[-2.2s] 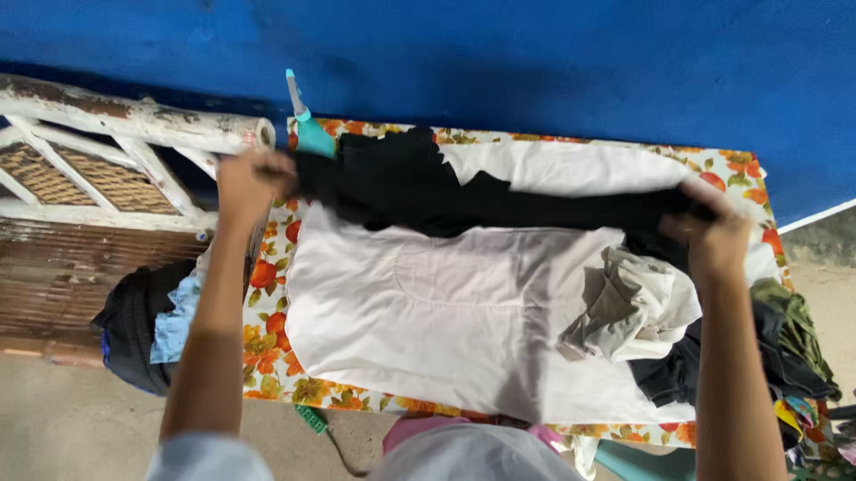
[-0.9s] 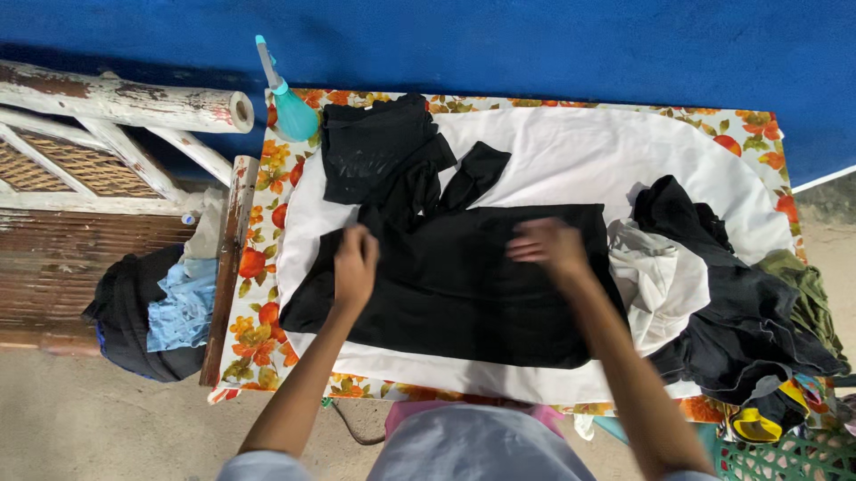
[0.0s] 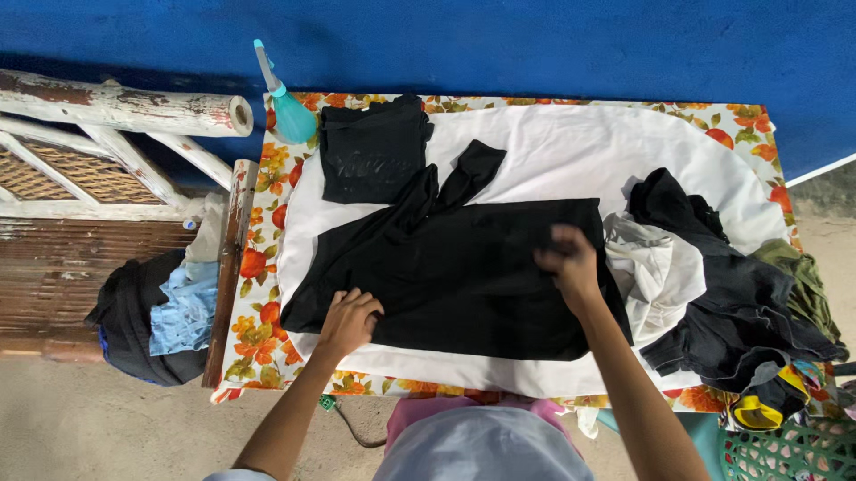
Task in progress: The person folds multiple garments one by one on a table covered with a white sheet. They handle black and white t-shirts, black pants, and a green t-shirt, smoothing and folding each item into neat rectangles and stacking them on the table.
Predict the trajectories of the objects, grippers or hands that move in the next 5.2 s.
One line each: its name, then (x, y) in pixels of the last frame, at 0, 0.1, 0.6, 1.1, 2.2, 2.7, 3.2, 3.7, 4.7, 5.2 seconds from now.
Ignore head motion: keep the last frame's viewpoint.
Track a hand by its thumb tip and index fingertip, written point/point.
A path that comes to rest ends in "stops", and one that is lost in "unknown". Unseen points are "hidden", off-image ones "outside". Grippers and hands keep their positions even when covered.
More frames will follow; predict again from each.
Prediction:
black long-sleeved top: (452, 271) (454, 270) (449, 273) (457, 275) (444, 300) (435, 298) (446, 297) (463, 298) (567, 268) (564, 294)
left hand: (369, 314)/(378, 307) (377, 310)/(381, 303) (401, 221)/(386, 194) (357, 201)/(349, 195) (338, 274)/(347, 265) (335, 267)/(326, 261) (334, 288)/(329, 264) (328, 285)/(276, 282) (661, 299)/(668, 253) (532, 276)/(525, 259)
right hand: (536, 255)/(547, 234) (553, 280)/(562, 262) (621, 288)/(627, 263) (548, 229)/(546, 202) (464, 186)/(445, 167) (492, 218)/(496, 197) (571, 309)/(560, 278) (406, 346)/(413, 279) (577, 297)/(565, 289) (570, 312)/(559, 330)

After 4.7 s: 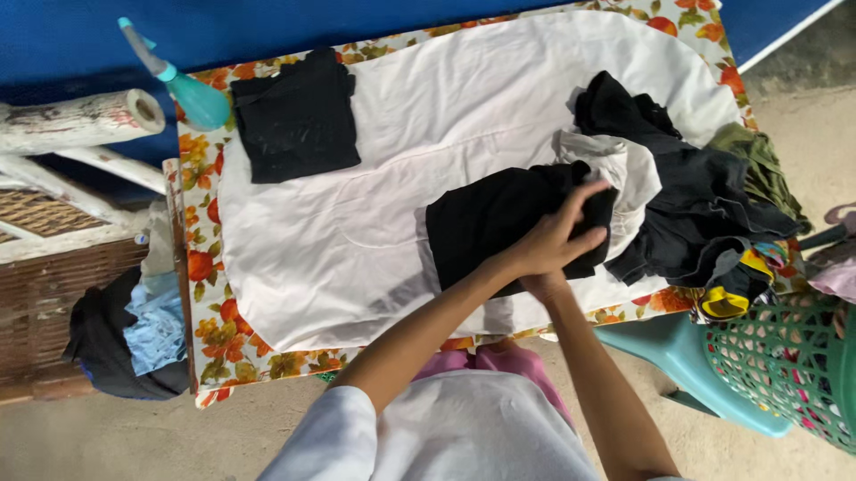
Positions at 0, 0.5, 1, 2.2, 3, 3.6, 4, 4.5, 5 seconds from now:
black long-sleeved top: (508, 220) (519, 246) (511, 242) (390, 151) (413, 229) (384, 113) (404, 138) (380, 111) (397, 132)
white V-neck t-shirt: (623, 180) (623, 180) (623, 180) (623, 180) (623, 180) (623, 180) (623, 180) (588, 189) (535, 226)
left hand: (592, 234)/(592, 186) (485, 234)/(475, 218) (487, 235)/(462, 221) (356, 193)/(361, 186) (386, 248)/(372, 261) (347, 130)/(364, 120) (412, 150)/(394, 119) (429, 154)/(398, 110) (522, 209)/(495, 152)
right hand: (529, 247)/(518, 241) (527, 263)/(521, 282) (523, 258)/(527, 271) (455, 170)/(460, 178) (454, 230)/(474, 235) (421, 149)/(437, 145) (382, 206)/(384, 206) (525, 194)/(558, 178) (540, 171)/(532, 175)

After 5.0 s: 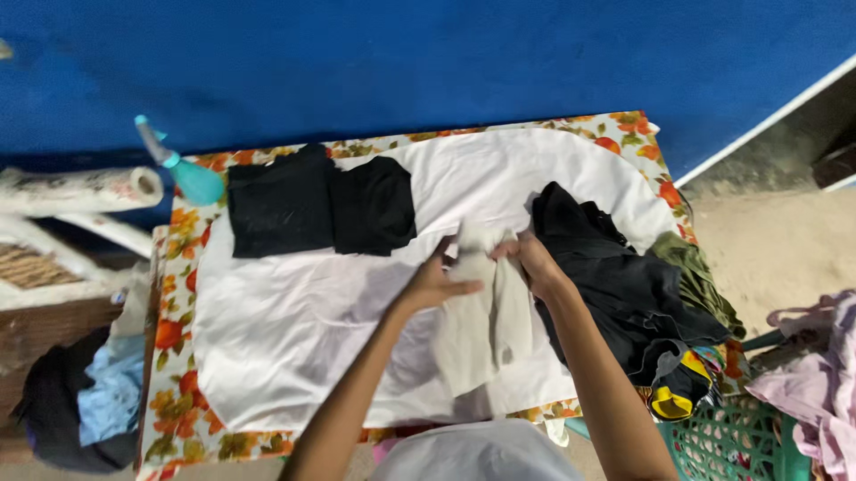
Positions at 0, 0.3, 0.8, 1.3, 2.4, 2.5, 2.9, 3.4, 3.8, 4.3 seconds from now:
white V-neck t-shirt: (484, 310) (434, 327) (418, 311) (409, 302) (409, 290) (402, 277) (411, 314) (362, 298) (259, 206) (280, 205)
left hand: (480, 288)/(459, 234) (414, 295)/(395, 265) (415, 337)/(386, 338) (409, 340)/(402, 340) (387, 288)/(338, 259) (379, 271)/(339, 234) (396, 349)/(386, 322) (352, 312)/(351, 279) (237, 226)/(231, 193) (264, 267)/(240, 252)
right hand: (498, 253)/(492, 256) (456, 263)/(456, 266) (449, 317)/(475, 296) (442, 319)/(463, 304) (456, 259)/(457, 263) (465, 242)/(471, 258) (468, 320)/(479, 326) (416, 286)/(409, 267) (322, 199)/(323, 169) (345, 251)/(347, 237)

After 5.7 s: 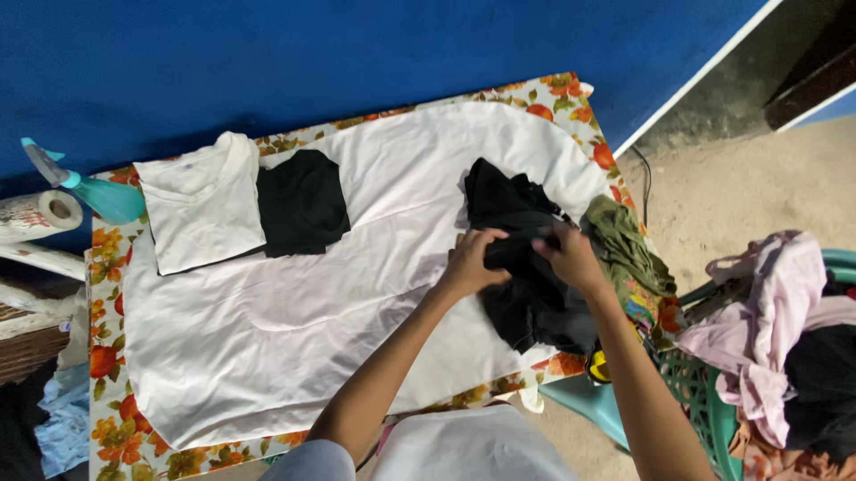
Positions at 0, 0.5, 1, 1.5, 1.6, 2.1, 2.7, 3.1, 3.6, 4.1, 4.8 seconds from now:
dark gray printed t-shirt: (532, 278) (473, 275) (427, 281) (401, 297) (403, 288) (372, 295) (395, 279) (368, 295) (370, 301) (383, 292) (381, 284)
left hand: (502, 266)/(498, 231) (424, 184)/(417, 181) (307, 196)/(325, 200) (334, 253)/(299, 237) (380, 283)/(332, 258) (261, 237)/(270, 231) (340, 290)/(327, 275) (372, 275)/(353, 259) (397, 260)/(407, 255) (264, 236)/(284, 239) (280, 321)/(277, 321)
right hand: (532, 245)/(542, 235) (494, 238)/(498, 217) (445, 259)/(462, 210) (325, 226)/(338, 229) (332, 214)/(346, 204) (448, 193)/(461, 193) (455, 232)/(458, 223) (370, 233)/(359, 240) (372, 275)/(361, 280) (422, 263)/(428, 258) (430, 271)/(464, 239)

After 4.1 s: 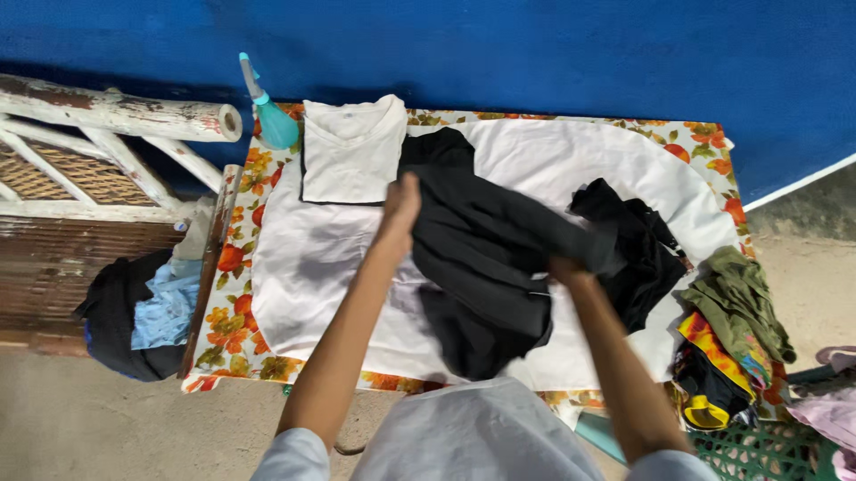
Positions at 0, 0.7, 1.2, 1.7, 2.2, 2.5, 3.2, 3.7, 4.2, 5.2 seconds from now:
dark gray printed t-shirt: (488, 261) (468, 260) (468, 264) (469, 276) (513, 251) (525, 192) (516, 167) (505, 191) (537, 243) (473, 159)
left hand: (413, 176)/(419, 187) (368, 268)/(362, 268) (348, 256)/(340, 260) (381, 257)/(371, 245) (354, 163)/(357, 176) (311, 72)/(323, 86) (308, 87)/(291, 89) (318, 103)/(310, 95) (348, 96)/(355, 90) (461, 53)/(452, 55)
right hand: (536, 242)/(534, 242) (525, 257)/(565, 236) (542, 304)/(566, 303) (528, 273)/(556, 264) (680, 193)/(671, 201) (739, 121)/(712, 134) (744, 82)/(755, 119) (778, 132)/(778, 136) (782, 109)/(742, 112) (503, 228)/(525, 204)

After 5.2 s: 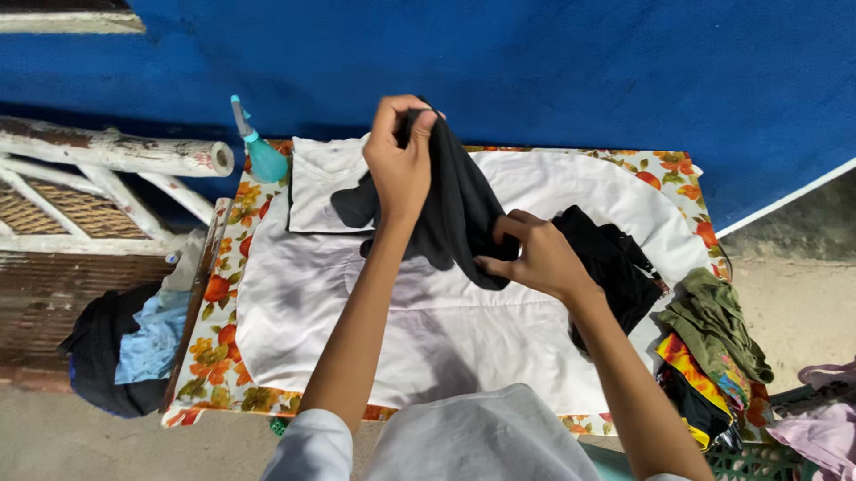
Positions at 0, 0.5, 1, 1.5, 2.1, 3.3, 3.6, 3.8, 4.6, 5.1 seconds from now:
dark gray printed t-shirt: (448, 200) (393, 231) (440, 199) (451, 262) (456, 292) (468, 295) (473, 292) (469, 290) (463, 291) (467, 323)
left hand: (432, 109)/(425, 111) (321, 132)/(314, 140) (342, 136)/(336, 137) (406, 330)/(412, 311) (393, 298)/(372, 278) (456, 296)/(453, 268) (473, 320)/(480, 298) (459, 328)/(450, 338) (417, 332)/(405, 334) (403, 356)/(422, 338)
right hand: (480, 263)/(501, 241) (523, 241)/(521, 225) (513, 144)/(538, 133) (538, 314)/(530, 307) (460, 290)/(450, 282) (510, 229)/(511, 239) (536, 220)/(529, 237) (510, 205)/(504, 226) (513, 312)/(532, 310) (550, 338)/(535, 347)

